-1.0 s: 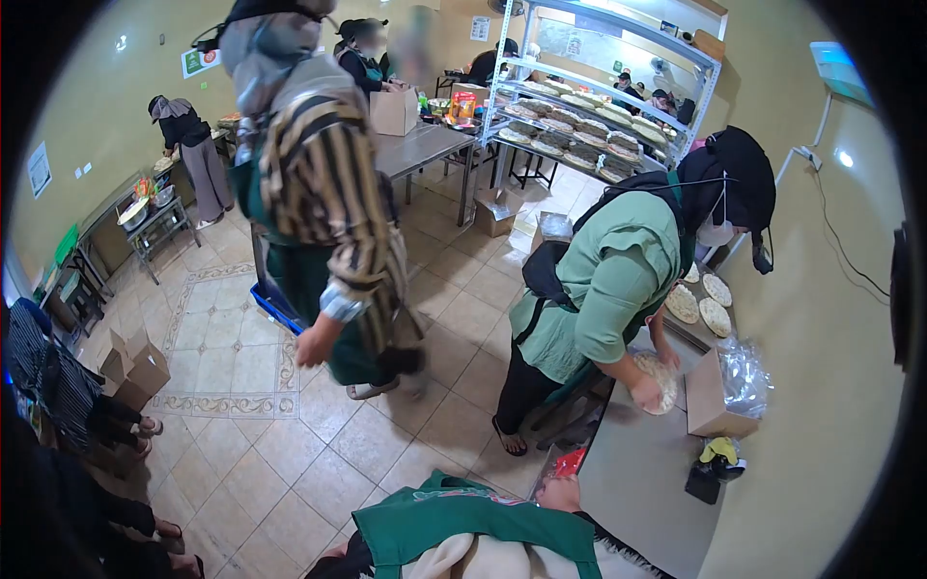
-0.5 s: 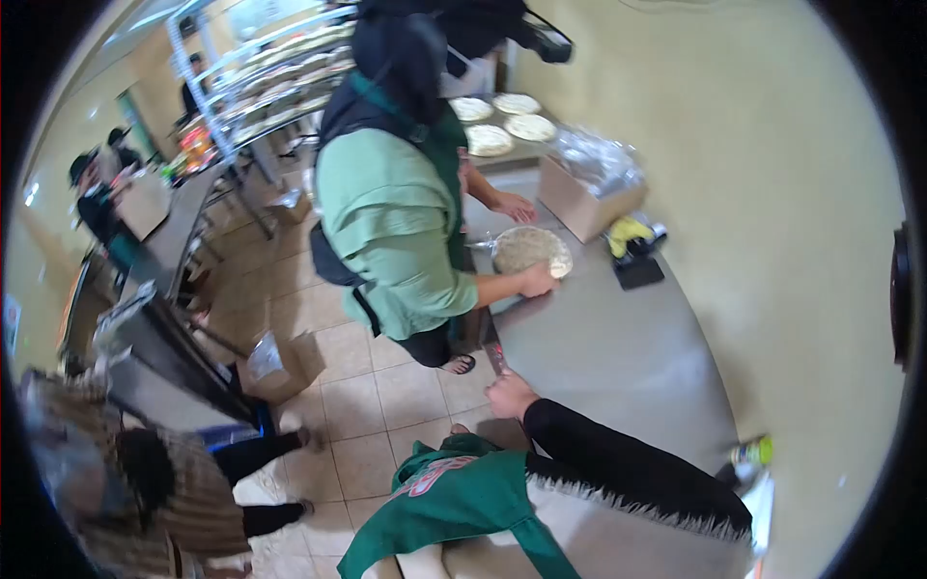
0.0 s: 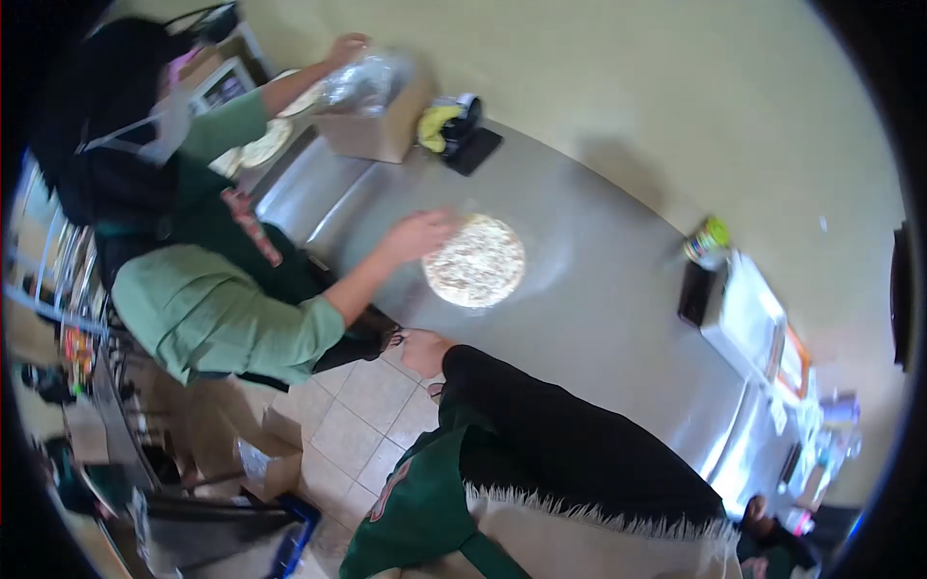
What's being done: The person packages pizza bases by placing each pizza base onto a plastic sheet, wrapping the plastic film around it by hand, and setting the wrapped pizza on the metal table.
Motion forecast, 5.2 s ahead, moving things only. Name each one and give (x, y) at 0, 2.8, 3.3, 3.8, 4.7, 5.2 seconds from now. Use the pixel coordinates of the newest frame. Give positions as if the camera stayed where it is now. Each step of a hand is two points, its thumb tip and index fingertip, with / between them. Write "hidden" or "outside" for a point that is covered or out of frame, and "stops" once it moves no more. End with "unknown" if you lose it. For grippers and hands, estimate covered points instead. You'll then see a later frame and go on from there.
translucent plastic bag: hidden hidden (363, 495) (367, 472) (401, 377) (402, 380)
left hand: (437, 245)/(453, 232) (365, 452)/(366, 445) (343, 498)/(336, 491) (343, 489)/(339, 477) (348, 394)/(365, 371) (348, 405)/(358, 382)
right hand: (424, 369)/(423, 364) (625, 150)/(635, 134) (372, 485)/(370, 470) (346, 470)/(347, 460) (520, 298)/(520, 298) (500, 270)/(501, 275)

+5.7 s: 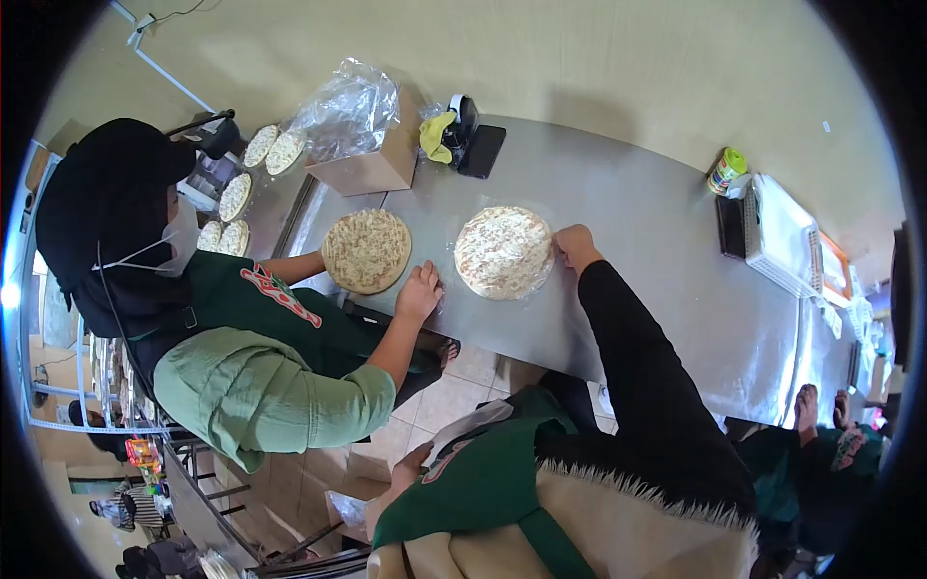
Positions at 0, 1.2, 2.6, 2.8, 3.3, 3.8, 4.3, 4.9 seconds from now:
film-wrapped cheese pizza: (504, 252) (585, 276) hidden hidden (687, 305) (678, 282) (666, 276) (732, 320)
translucent plastic bag: (466, 426) (478, 356) (672, 231) (670, 237) (659, 247) (660, 251) (659, 269) (734, 324)
left hand: (437, 458)/(431, 445) (413, 427)/(420, 379) (668, 253)/(690, 238) (667, 264)/(688, 253) (649, 280)/(651, 273) (673, 314)/(667, 311) (678, 333)/(672, 330) (686, 372)/(687, 371)
right hand: (553, 234)/(559, 243) (619, 266)/(607, 257) unknown

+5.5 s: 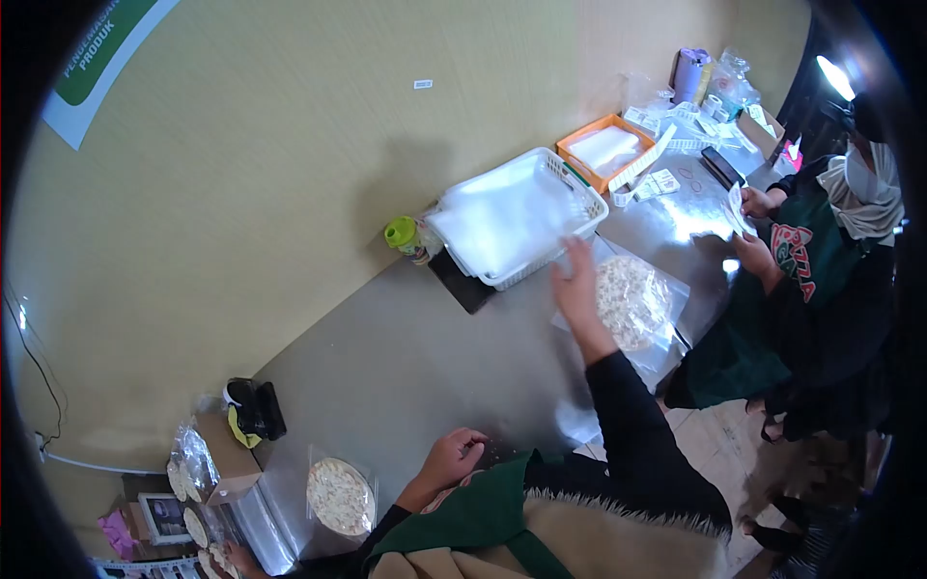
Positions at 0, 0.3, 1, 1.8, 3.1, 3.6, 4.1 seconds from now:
film-wrapped cheese pizza: (340, 495) (340, 495) (340, 495) (340, 495) (336, 494) (350, 476) hidden
translucent plastic bag: hidden (493, 218) (483, 219) (409, 534) outside outside (304, 515)
left hand: (482, 446)/(484, 440) (470, 441)/(473, 434) (461, 444)/(463, 435) (387, 549)/(384, 539) outside outside (311, 552)/(273, 524)
right hand: (558, 267)/(570, 238) (469, 248)/(477, 238) (466, 245)/(496, 245) (392, 543)/(391, 528) (348, 495)/(359, 488) (347, 473)/(352, 462) unknown

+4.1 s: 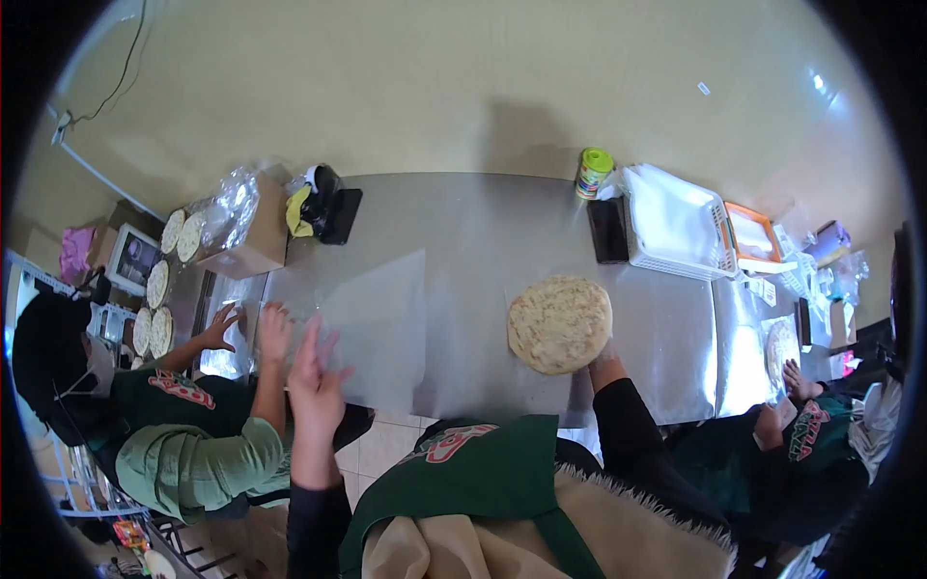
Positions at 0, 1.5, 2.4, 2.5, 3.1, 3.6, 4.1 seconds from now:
film-wrapped cheese pizza: hidden hidden (545, 279) (546, 277) (527, 299) (569, 316) (706, 353)
translucent plastic bag: (369, 330) (514, 239) (505, 263) (510, 266) (518, 296) (572, 317) (703, 351)
left hand: (331, 377)/(314, 322) (497, 279)/(495, 271) (549, 324)/(542, 322) (546, 324)/(540, 322) (551, 351)/(546, 346) (564, 385)/(560, 380) (586, 398)/(584, 391)

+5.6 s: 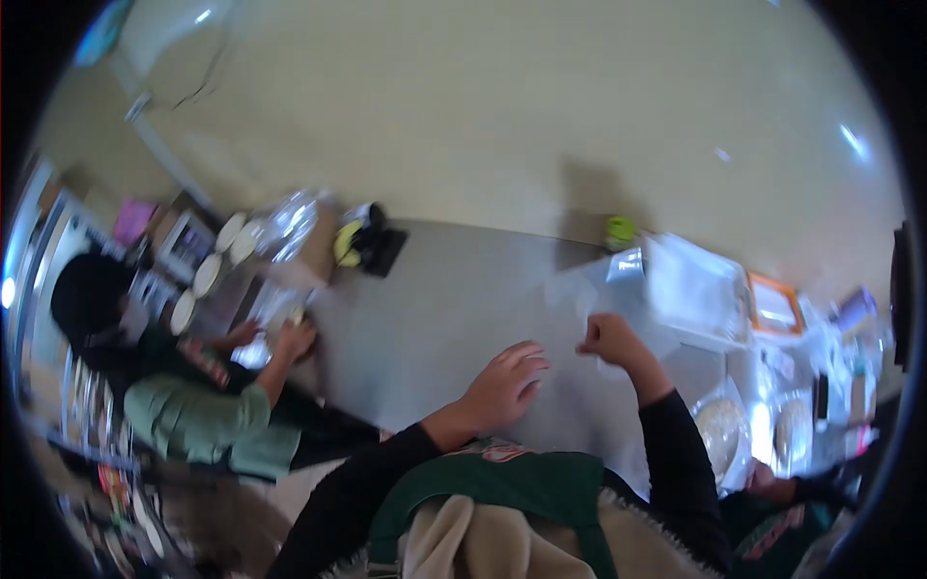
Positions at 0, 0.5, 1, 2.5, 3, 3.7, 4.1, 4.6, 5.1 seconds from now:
film-wrapped cheese pizza: (290, 326) (290, 326) (290, 326) (553, 370) (553, 372) (589, 387) (574, 384) (574, 366) (561, 349)
translucent plastic bag: (605, 301) (486, 436) (363, 460) (350, 378) (485, 275) (547, 286) (545, 309) (546, 333) (545, 335)
left hand: (537, 383)/(540, 370) (426, 446)/(441, 433) (317, 508)/(326, 484) (288, 403)/(295, 380) (460, 316)/(478, 277) (530, 309)/(548, 285) (544, 329)/(566, 306) (529, 341)/(538, 326) (547, 387)/(541, 384)
right hand: (579, 351)/(595, 343) (485, 430)/(491, 419) (418, 392)/(422, 393) (606, 384)/(597, 384) (592, 362)/(580, 354) (628, 368)/(612, 360) (628, 368)/(611, 357) (613, 353)/(595, 338) (610, 343)/(589, 321)

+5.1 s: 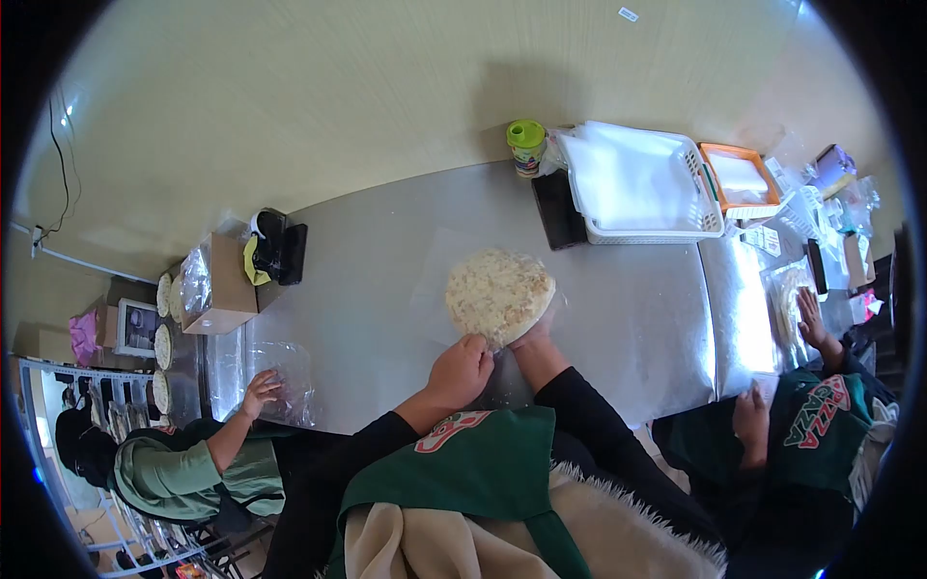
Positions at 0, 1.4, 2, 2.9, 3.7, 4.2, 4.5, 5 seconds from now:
film-wrapped cheese pizza: (500, 295) (703, 322) (723, 338) stops
translucent plastic bag: (475, 287) (700, 322) (722, 340) stops
translucent plastic bag: hidden hidden (627, 170) (597, 158) (456, 446) (361, 463) (312, 487) (308, 518)
left hand: (488, 355)/(480, 353) (511, 410)/(511, 403) (490, 379)/(490, 375) (493, 396)/(494, 386) (417, 442)/(431, 422) (319, 471)/(331, 459) (307, 513)/(309, 497) (325, 548)/(314, 529)
right hand: (550, 276)/(517, 258) (718, 367)/(737, 375) (587, 185)/(598, 184) (590, 208)/(587, 208) (442, 438)/(470, 427) (414, 444)/(406, 437) (351, 467)/(347, 458) (307, 443)/(308, 426)

